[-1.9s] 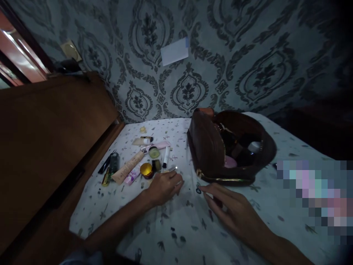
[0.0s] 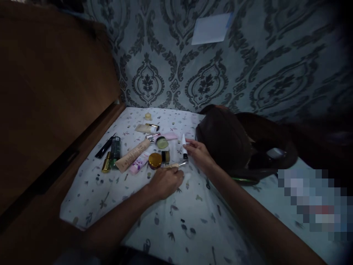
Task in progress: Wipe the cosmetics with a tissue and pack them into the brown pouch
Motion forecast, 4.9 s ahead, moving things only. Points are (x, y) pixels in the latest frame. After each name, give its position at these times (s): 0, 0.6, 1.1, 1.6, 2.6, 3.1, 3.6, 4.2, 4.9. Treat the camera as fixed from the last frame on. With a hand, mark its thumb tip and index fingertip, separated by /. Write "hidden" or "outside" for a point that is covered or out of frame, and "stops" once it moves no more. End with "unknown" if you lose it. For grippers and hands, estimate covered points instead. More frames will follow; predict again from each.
white tube with black cap: (184, 146) (185, 178) (195, 186) (195, 185) (196, 188) (198, 186) (205, 189) (199, 188) (199, 184)
white tissue: (185, 176) (174, 167) (188, 167) (190, 176) (185, 191) (186, 180) (206, 187) (184, 186) (184, 184)
left hand: (182, 177)/(179, 178) (174, 163)/(173, 163) (184, 176)/(189, 165) (188, 171)/(192, 168) (185, 180)/(193, 184) (186, 175)/(192, 170) (199, 193)/(203, 195) (184, 178)/(190, 177) (188, 172)/(189, 169)
right hand: (182, 145)/(182, 140) (190, 185)/(183, 175) (201, 194)/(202, 191) (204, 194)/(202, 188) (211, 197)/(212, 196) (208, 194)/(206, 192) (208, 194)/(207, 193) (212, 194)/(212, 194) (215, 191)/(213, 189)

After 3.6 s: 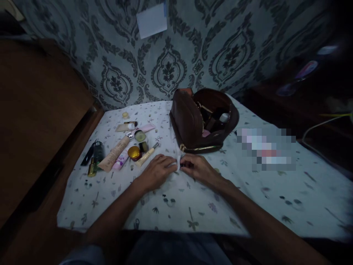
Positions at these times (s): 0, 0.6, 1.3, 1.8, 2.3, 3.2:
white tube with black cap: (179, 164) (173, 165) (172, 161) (181, 159) (169, 147) (165, 158)
white tissue: (177, 162) (158, 166) (157, 165) (178, 156) (149, 146) (155, 163)
left hand: (172, 169)/(176, 169) (157, 160)/(163, 158) (157, 154)/(159, 151) (169, 162)/(179, 154) (148, 141)/(152, 140) (154, 143)/(158, 147)
right hand: (181, 167)/(180, 167) (183, 166)/(182, 166) (184, 162)/(183, 161) (179, 162)/(184, 168) (180, 157)/(181, 160) (171, 167)/(174, 169)

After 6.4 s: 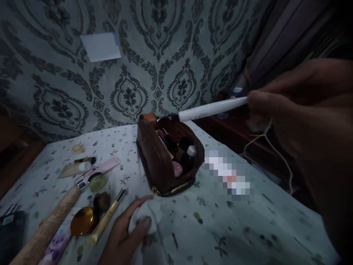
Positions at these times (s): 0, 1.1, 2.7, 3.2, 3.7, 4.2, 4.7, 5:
white tube with black cap: (208, 110) (188, 142) (180, 154) stops
white tissue: (143, 220) (148, 235) (150, 232) (146, 231) (147, 234) (135, 242) outside outside
left hand: (150, 214)/(149, 198) (156, 236)/(157, 224) (156, 236)/(158, 225) (157, 234)/(157, 225) (159, 237)/(159, 228) (147, 246)/(150, 237) (68, 262)/(77, 263) outside
right hand: (245, 94)/(252, 101) (194, 131)/(195, 126) (180, 204)/(180, 212) (184, 168)/(178, 168) (182, 158)/(178, 156) (172, 212)/(187, 233) outside outside

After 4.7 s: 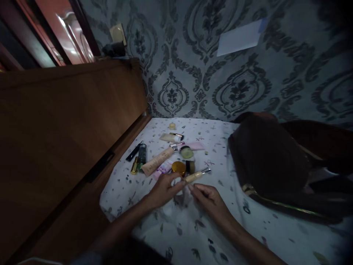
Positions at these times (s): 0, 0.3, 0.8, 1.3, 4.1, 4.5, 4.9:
pale yellow tube with silver cap: (196, 175) (196, 175) (196, 175) (196, 175) (229, 194) (227, 184) (225, 178)
white tissue: (176, 183) (143, 167) (156, 161) hidden hidden hidden (245, 191)
left hand: (186, 181)/(185, 186) (149, 154)/(150, 159) (164, 155)/(164, 152) (191, 176)/(193, 172) unknown
right hand: (188, 185)/(199, 201) (182, 194)/(196, 209) (182, 195)/(196, 210) (194, 191)/(204, 208) (251, 215)/(245, 189) (249, 209)/(253, 221) (249, 216)/(252, 221)

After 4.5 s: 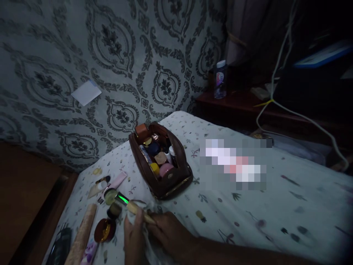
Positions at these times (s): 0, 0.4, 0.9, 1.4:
pale yellow tube with silver cap: (135, 209) (130, 206) (150, 211) (147, 208)
white tissue: hidden (134, 215) (144, 222) (137, 222)
right hand: (146, 226)/(151, 236) (147, 235)/(151, 237) (147, 215)/(151, 220) (146, 208)/(149, 214)

